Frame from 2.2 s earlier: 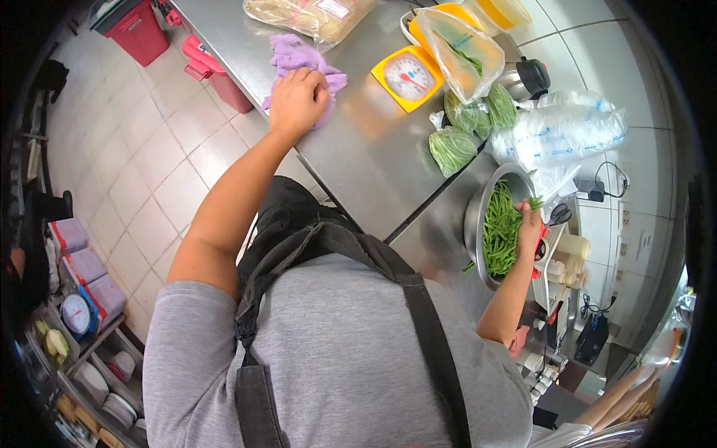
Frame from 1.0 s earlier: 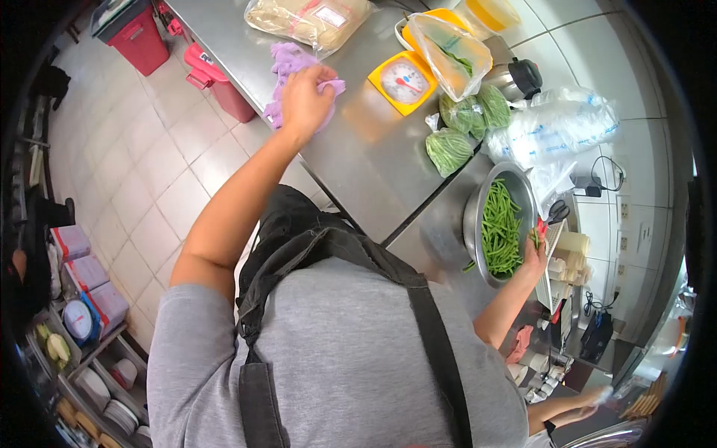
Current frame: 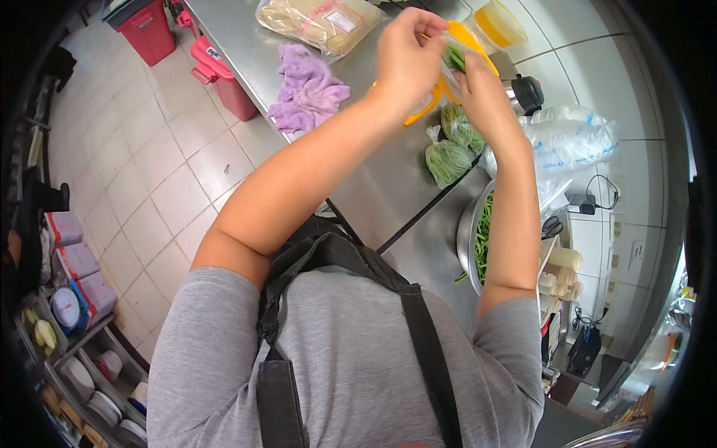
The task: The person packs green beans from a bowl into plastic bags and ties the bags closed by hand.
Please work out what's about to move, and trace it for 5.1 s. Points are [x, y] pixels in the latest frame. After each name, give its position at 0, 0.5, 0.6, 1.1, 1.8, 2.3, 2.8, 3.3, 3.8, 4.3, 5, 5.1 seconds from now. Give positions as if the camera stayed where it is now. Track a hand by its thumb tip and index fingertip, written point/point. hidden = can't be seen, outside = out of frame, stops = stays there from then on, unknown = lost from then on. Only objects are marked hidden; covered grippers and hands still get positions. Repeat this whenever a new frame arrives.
clear plastic bag of green beans: [453, 58] [458, 52] [459, 52] [464, 64] [462, 71] [462, 71] [462, 71] [462, 71] [462, 71] [462, 71] [459, 76] [457, 75]
single green bean: [226, 168] [226, 168] [226, 168] [226, 168] [226, 168] [226, 168] [214, 167] [196, 166] [172, 166] [208, 140] hidden hidden
left hand: [441, 41]/[441, 31] [457, 28]/[461, 22] [439, 25]/[442, 18] [226, 170]/[225, 173] [177, 251]/[178, 249] [203, 185]/[206, 186] [221, 168]/[221, 168] [215, 202]/[216, 201] [171, 170]/[170, 168] [207, 146]/[207, 141] [465, 62]/[483, 69] [439, 47]/[457, 53]
right hand: [460, 74]/[460, 64] [462, 53]/[457, 42] [462, 56]/[455, 36] [464, 87]/[457, 73] [252, 114]/[238, 102] [233, 73]/[228, 52] [256, 79]/[252, 70] [236, 76]/[228, 73] [225, 67]/[218, 63] [271, 142]/[272, 140] [505, 123]/[506, 97] [511, 130]/[508, 104]

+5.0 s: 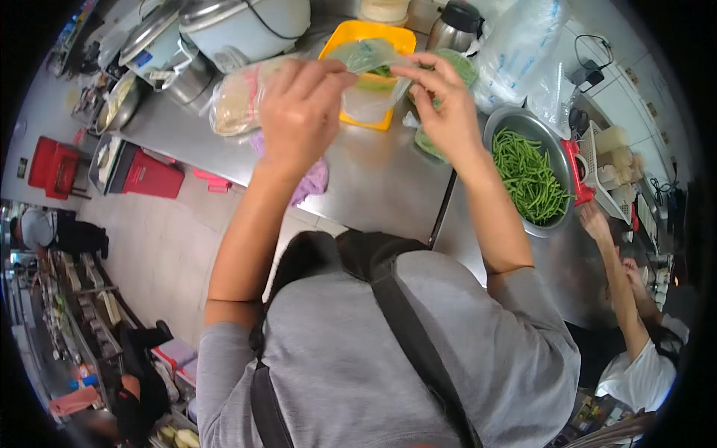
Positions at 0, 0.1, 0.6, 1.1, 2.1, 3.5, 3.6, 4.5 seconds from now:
clear plastic bag of green beans: [370, 74] [367, 76] [367, 68] [373, 1] [383, 184] [375, 197] [376, 198] [380, 190]
left hand: [335, 86]/[350, 79] [308, 96]/[321, 89] [330, 121]/[352, 106] outside [391, 198]/[394, 184] [347, 178]/[348, 163] [351, 190]/[357, 162] [352, 197]/[352, 190]
right hand: [425, 87]/[401, 69] [433, 88]/[406, 74] [421, 91]/[400, 77] outside [378, 200]/[379, 161] [360, 190]/[357, 177] [359, 192]/[353, 178] [365, 189]/[364, 181]

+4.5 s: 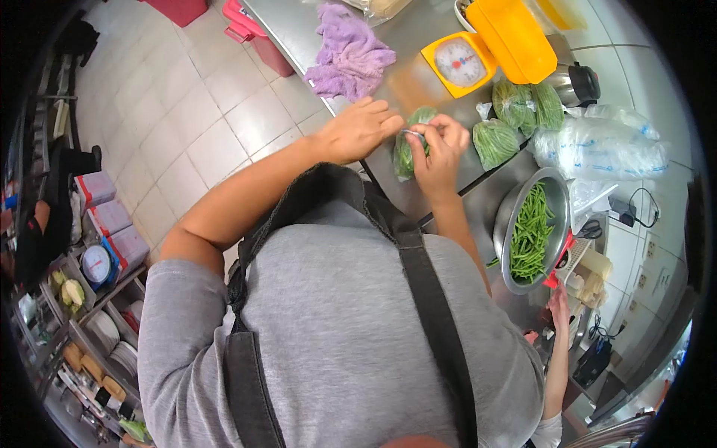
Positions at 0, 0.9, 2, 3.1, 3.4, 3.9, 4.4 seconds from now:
clear plastic bag of green beans: [413, 143] [409, 160] [435, 134] [480, 148] [558, 41] [519, 42] [524, 42]
left hand: [394, 133]/[399, 127] [422, 131]/[433, 129] [437, 140]/[433, 138] [380, 79]/[386, 55] [372, 79]/[380, 53] stops
right hand: [413, 136]/[417, 127] [438, 148]/[442, 142] [449, 146]/[442, 141] [523, 155]/[509, 157] [596, 43]/[578, 33] [546, 32]/[545, 31] unknown

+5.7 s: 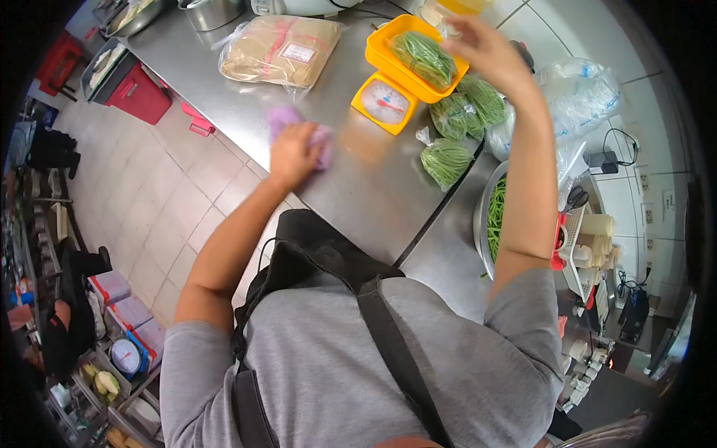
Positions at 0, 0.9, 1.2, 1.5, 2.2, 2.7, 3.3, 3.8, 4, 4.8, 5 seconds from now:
purple cloth: [300, 137] [253, 158] [361, 191] [340, 186] [340, 186] [340, 186] [340, 186] [340, 186] [340, 186] [384, 205] [419, 228]
clear plastic bag of green beans: [423, 58] [479, 103] stops
steel bowl of green beans: [493, 218] [493, 218] [493, 218] [493, 218] [493, 218] [493, 218] [493, 218] [517, 233] [499, 286] [513, 231] [513, 231]
left hand: [324, 151]/[322, 136] [251, 133]/[245, 128] [366, 183]/[379, 164] [329, 150]/[340, 120] [331, 171]/[339, 158] [328, 172]/[337, 162] [318, 174]/[328, 166] [346, 178]/[355, 169] [318, 182]/[327, 174] [386, 201]/[386, 193] [416, 207]/[417, 196]
right hand: [451, 40]/[453, 20] [463, 134]/[476, 113] [388, 184]/[392, 174] [507, 218]/[521, 202] [522, 230]/[536, 210] [492, 283]/[502, 275] [506, 292]/[509, 294] [530, 270]/[534, 268] [519, 323]/[525, 316] [501, 246]/[528, 227] [449, 225]/[462, 209]

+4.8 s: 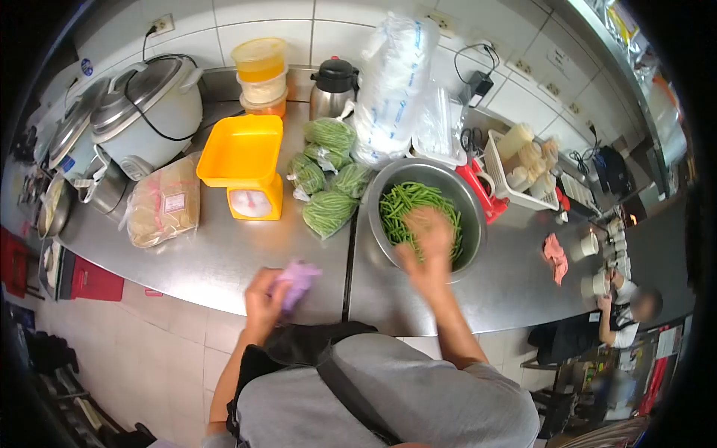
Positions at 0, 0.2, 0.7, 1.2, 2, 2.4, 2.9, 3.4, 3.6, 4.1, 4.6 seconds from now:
purple cloth: [295, 282] [315, 288] [227, 266] stops
empty clear plastic bag: hidden hidden hidden hidden [423, 44] [356, 156] [336, 260] stops
left hand: [286, 282]/[283, 275] [294, 278]/[290, 270] [258, 265]/[241, 242] [256, 265]/[241, 242] [254, 264]/[240, 243] [257, 268]/[241, 247] [279, 281]/[272, 261] [281, 282]/[283, 274] stops
right hand: [403, 249]/[411, 218] [327, 274]/[328, 255] [386, 28]/[385, 20] [389, 24]/[389, 19] outside [345, 245]/[345, 248] [440, 237]/[439, 194] [445, 244]/[431, 198] [432, 242]/[427, 196] [426, 241]/[425, 199] [420, 237]/[419, 208]

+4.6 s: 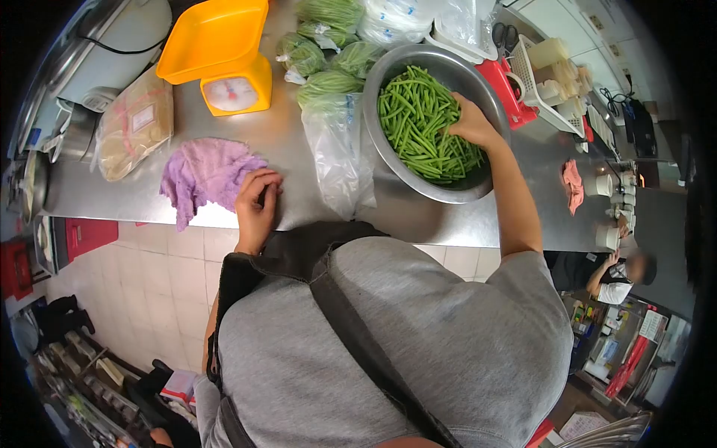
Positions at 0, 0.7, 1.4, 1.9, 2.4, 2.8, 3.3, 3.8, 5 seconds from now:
large handful of green beans: hidden hidden hidden hidden [423, 100] [458, 92] [476, 93] [425, 88] [451, 88]
right hand: [442, 130]/[441, 98] [441, 145]/[435, 97] [431, 140]/[425, 84] [415, 131]/[402, 85] [419, 122]/[414, 84] [461, 112]/[466, 81] [473, 117]/[481, 78] [429, 100]/[443, 68] [449, 116]/[456, 94]

